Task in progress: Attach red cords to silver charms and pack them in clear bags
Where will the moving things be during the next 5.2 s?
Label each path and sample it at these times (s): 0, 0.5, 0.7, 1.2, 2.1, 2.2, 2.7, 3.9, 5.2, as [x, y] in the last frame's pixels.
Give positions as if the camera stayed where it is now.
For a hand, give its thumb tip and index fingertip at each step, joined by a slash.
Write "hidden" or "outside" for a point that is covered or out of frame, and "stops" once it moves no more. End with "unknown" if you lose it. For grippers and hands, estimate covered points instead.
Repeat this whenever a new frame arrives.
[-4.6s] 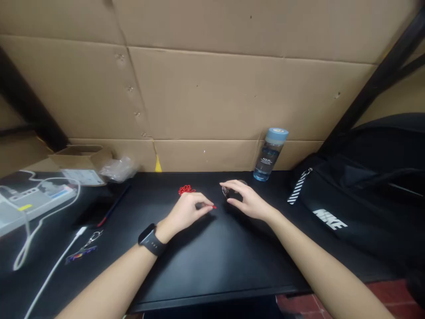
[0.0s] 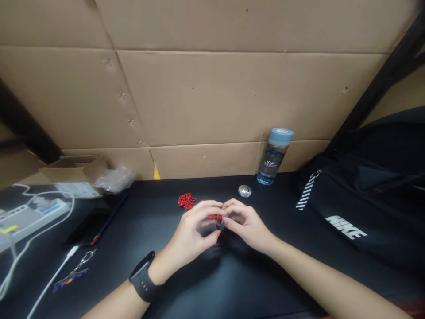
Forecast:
round silver charm: [220, 221] [220, 224] [220, 223] [215, 220] [221, 229] [225, 234] [226, 240] [224, 237] [224, 237]
short red cord: [214, 217] [215, 220] [215, 219] [221, 216] [225, 219] [226, 224] [226, 230] [225, 235] [225, 235]
left hand: [220, 229]/[226, 216] [220, 233]/[228, 220] [220, 233]/[229, 220] [215, 228]/[221, 218] [218, 239]/[231, 227] [219, 244]/[233, 232] [221, 261]/[236, 235] [181, 205]/[185, 191] [187, 201]/[186, 202]
right hand: [223, 219]/[221, 220] [221, 221]/[223, 222] [222, 221]/[223, 222] [226, 217]/[230, 221] [230, 219]/[230, 220] [230, 222]/[230, 223] [231, 231]/[231, 231] [247, 197]/[241, 189] [246, 195]/[245, 182]

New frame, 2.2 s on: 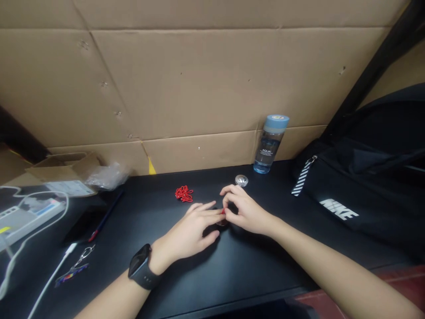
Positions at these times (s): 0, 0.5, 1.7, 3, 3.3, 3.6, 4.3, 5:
short red cord: [223, 213] [224, 219] [223, 224] stops
round silver charm: hidden hidden [241, 181] [242, 180] [243, 180] [242, 180] [248, 179] [231, 189]
short red cord: hidden hidden hidden hidden [179, 189] [174, 182] [192, 197] [206, 215]
left hand: [217, 232]/[230, 220] [219, 248]/[234, 223] [178, 197]/[181, 183] [183, 193]/[183, 194] [178, 188]/[179, 189] [171, 180]/[172, 181] [192, 192]/[196, 194] [205, 215]/[208, 211]
right hand: [227, 211]/[227, 211] [228, 220]/[228, 219] [244, 186]/[238, 179] [243, 185]/[242, 172] [243, 184]/[243, 172] [244, 182]/[245, 173] [245, 184]/[245, 174] [231, 197]/[229, 185]

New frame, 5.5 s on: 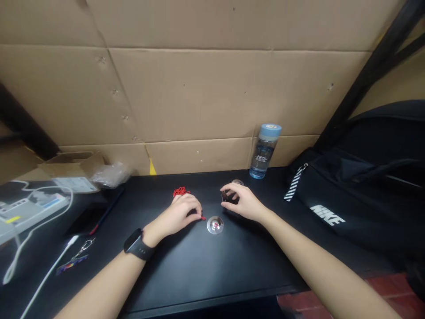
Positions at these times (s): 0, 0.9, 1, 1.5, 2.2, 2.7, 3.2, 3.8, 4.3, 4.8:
round silver charm: [223, 197] [212, 208] [212, 208] [211, 208] [210, 210] [210, 210] [209, 211] [209, 207] [207, 210] [210, 207]
short red cord: [203, 218] [211, 209] [211, 209] [210, 210] [208, 212] hidden hidden hidden [212, 210] [216, 208]
left hand: [203, 216]/[200, 218] [208, 210]/[210, 211] [208, 211]/[209, 213] [210, 212]/[211, 213] [210, 211]/[212, 215] [210, 210]/[210, 217] [209, 210]/[210, 218] [209, 209]/[210, 214] [211, 210]/[209, 217] [209, 209]/[210, 213]
right hand: [223, 205]/[221, 193] [212, 221]/[211, 201] [211, 221]/[211, 201] [212, 221]/[211, 202] [210, 224]/[209, 203] [209, 223]/[209, 201] [210, 226]/[208, 202] [209, 222]/[211, 198] stops

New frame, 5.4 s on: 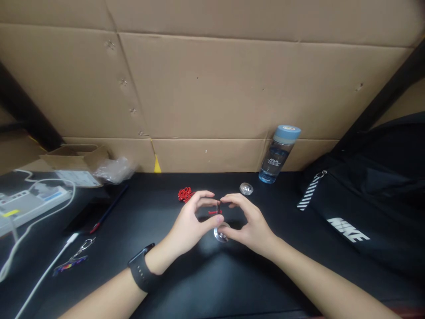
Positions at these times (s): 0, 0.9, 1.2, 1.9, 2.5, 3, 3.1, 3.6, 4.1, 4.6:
round silver charm: [217, 209] [221, 217] [217, 215] [224, 211] [221, 213] [216, 216] stops
short red cord: [213, 214] [216, 216] [224, 214] [228, 214] [222, 212] [217, 215] [217, 215] [217, 215] [217, 215] [215, 212]
small clear plastic bag: hidden hidden hidden hidden hidden hidden hidden [89, 158] [199, 179] [214, 190]
left hand: [222, 218]/[213, 197] [223, 228]/[225, 211] [221, 225]/[220, 208] [220, 229]/[228, 224] [220, 232]/[228, 213] [166, 176]/[167, 165] [133, 170]/[129, 161] [99, 171]/[85, 153] [194, 205]/[211, 189] [213, 220]/[221, 209]
right hand: [222, 227]/[221, 202] [228, 218]/[226, 218] [232, 216]/[232, 217] [234, 213]/[233, 215] [232, 214]/[229, 216] [233, 212]/[229, 209] [233, 213]/[229, 209] [234, 211]/[229, 208] [230, 214]/[225, 213] [231, 241]/[220, 233]

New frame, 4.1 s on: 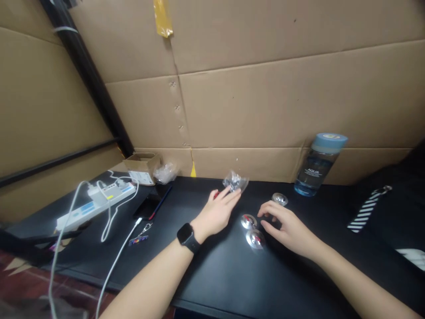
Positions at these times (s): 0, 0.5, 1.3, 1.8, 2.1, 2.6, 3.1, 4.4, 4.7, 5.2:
round silver charm: [255, 238] [256, 238] [263, 234] [263, 230] [260, 207] [258, 209] [256, 211] [262, 212] [268, 207] [269, 212]
short red cord: [257, 238] [259, 238] hidden hidden [269, 209] [263, 211] [263, 212] [268, 213] [276, 207] [276, 215]
round silver charm: [248, 222] [249, 220] [251, 221] [251, 213] [250, 209] [252, 210] [254, 211] [261, 212] [267, 207] [268, 212]
short red cord: [249, 220] [248, 217] [250, 220] [247, 214] hidden hidden hidden [255, 212] [264, 208] [275, 215]
small clear plastic bag: [235, 183] [251, 194] [251, 194] [251, 194] [251, 194] [251, 194] [251, 194] [251, 194] [250, 196] [261, 205]
left hand: [228, 208]/[244, 194] [247, 224]/[255, 214] [249, 217]/[248, 218] [247, 210]/[247, 211] [247, 205]/[247, 208] [250, 208]/[251, 211] [250, 208]/[251, 211] [247, 217]/[251, 204] [247, 220]/[251, 209] [258, 236]/[265, 221]
right hand: [265, 221]/[260, 219] [266, 247]/[255, 238] [268, 227]/[268, 232] [267, 226]/[266, 229] [271, 206]/[268, 209] [262, 214]/[260, 210] [263, 213]/[254, 202] [262, 220]/[258, 206] [268, 212]/[264, 200] [272, 219]/[264, 209]

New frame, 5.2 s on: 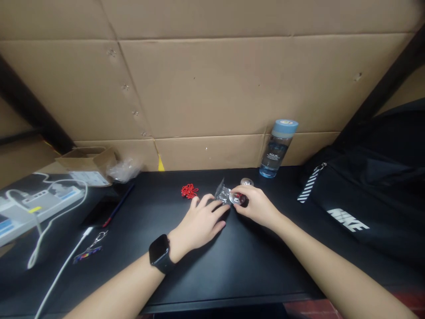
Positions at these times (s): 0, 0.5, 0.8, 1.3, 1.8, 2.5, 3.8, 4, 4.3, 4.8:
round silver charm: [235, 198] [238, 207] [238, 212] [239, 213] [242, 213] [236, 212] [229, 215] [227, 214] [226, 214] [223, 213]
short red cord: [242, 198] [239, 204] [239, 208] [242, 211] [244, 211] [237, 209] [231, 209] [229, 209] [229, 210] [225, 210]
round silver charm: [234, 198] [238, 207] [237, 212] [238, 214] [241, 214] [236, 213] [229, 215] [227, 214] [226, 214] [223, 213]
short red cord: [240, 199] [238, 204] [238, 208] [240, 211] [243, 210] [236, 209] [231, 209] [229, 209] [229, 210] [225, 210]
small clear plastic bag: [223, 193] [227, 201] [225, 210] [225, 213] [229, 214] [228, 215] [226, 216] [225, 215] stops
left hand: [224, 222]/[231, 206] [224, 219]/[231, 213] [216, 207]/[220, 201] [220, 220]/[228, 208] [223, 222]/[225, 209] stops
right hand: [237, 203]/[230, 195] [236, 212]/[231, 205] [238, 216]/[230, 213] [239, 221]/[232, 217] [243, 219]/[236, 216] [237, 218]/[232, 214] [236, 216]/[232, 202] [236, 216]/[232, 203] [233, 213]/[231, 203] [227, 212]/[228, 203]

